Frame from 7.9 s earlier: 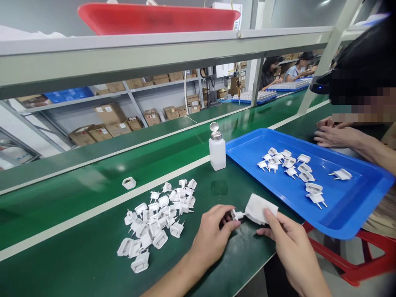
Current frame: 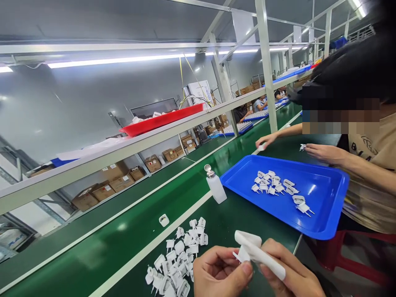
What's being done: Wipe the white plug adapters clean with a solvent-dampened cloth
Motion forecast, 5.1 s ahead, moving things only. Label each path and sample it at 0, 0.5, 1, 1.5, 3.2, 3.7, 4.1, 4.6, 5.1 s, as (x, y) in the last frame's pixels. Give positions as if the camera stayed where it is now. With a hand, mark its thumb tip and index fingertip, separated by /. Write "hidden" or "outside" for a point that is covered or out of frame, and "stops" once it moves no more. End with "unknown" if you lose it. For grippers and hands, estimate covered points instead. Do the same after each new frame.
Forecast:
white cleaning cloth: hidden (258, 235) (258, 238) (259, 241) (246, 208) (246, 208) (248, 203) (248, 185) (237, 182)
white plug adapter: (243, 255) (239, 248) (248, 252) (250, 251) hidden hidden hidden hidden hidden
left hand: (250, 259)/(242, 257) (240, 246)/(240, 256) (250, 257)/(251, 255) (247, 260)/(245, 245) (245, 213)/(240, 213) (250, 212)/(245, 204) (232, 204)/(230, 202) (219, 189)/(211, 179) (209, 188)/(213, 167)

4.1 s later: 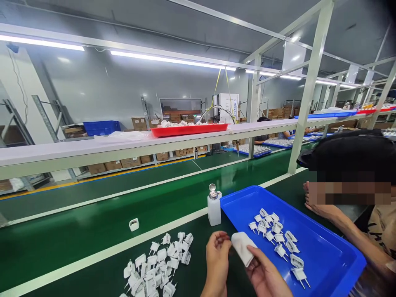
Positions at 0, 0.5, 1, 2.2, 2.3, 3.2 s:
white cleaning cloth: (243, 246) (248, 224) (237, 215) (234, 213) (234, 213) (239, 236)
white solvent bottle with metal cap: (214, 209) (216, 204) (217, 204) (213, 198) (213, 198) (217, 216)
left hand: (227, 236)/(224, 232) (218, 212)/(213, 199) (209, 209)/(219, 190) (206, 201)/(217, 187) (205, 201)/(217, 187) (226, 223)/(215, 210)
right hand: (246, 245)/(247, 244) (250, 218)/(250, 223) (240, 207)/(236, 205) (240, 203)/(235, 201) (240, 203)/(235, 201) (242, 229)/(241, 228)

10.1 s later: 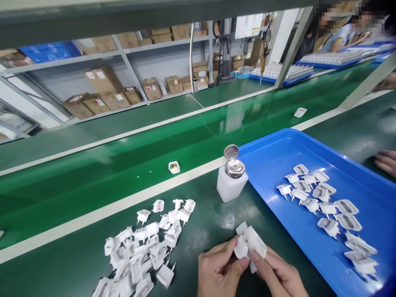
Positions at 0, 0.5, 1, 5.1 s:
white plug adapter: (241, 247) (257, 269) (258, 279) outside
left hand: (249, 259)/(248, 240) (256, 281)/(262, 261) (258, 293)/(265, 290) outside/(266, 281)

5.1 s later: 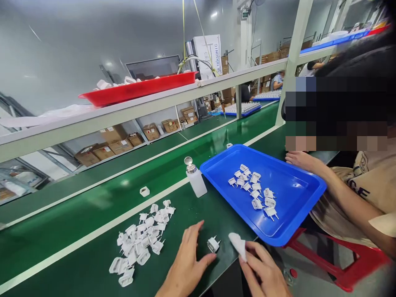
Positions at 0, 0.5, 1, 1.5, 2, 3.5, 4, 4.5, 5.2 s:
white cleaning cloth: hidden (214, 241) (216, 250) (223, 225) (228, 223) (246, 231) (236, 237) (234, 233) (234, 238)
white plug adapter: (213, 244) (208, 238) (209, 240) (212, 238) (222, 227) (224, 234) (222, 237) (224, 239) (220, 233)
left hand: (209, 251)/(210, 225) (203, 243)/(215, 237) (203, 244)/(213, 238) (213, 244)/(212, 234) (222, 236)/(218, 229) (229, 242)/(226, 235) (220, 231)/(221, 245) (226, 236)/(225, 242) (225, 234)/(228, 232)

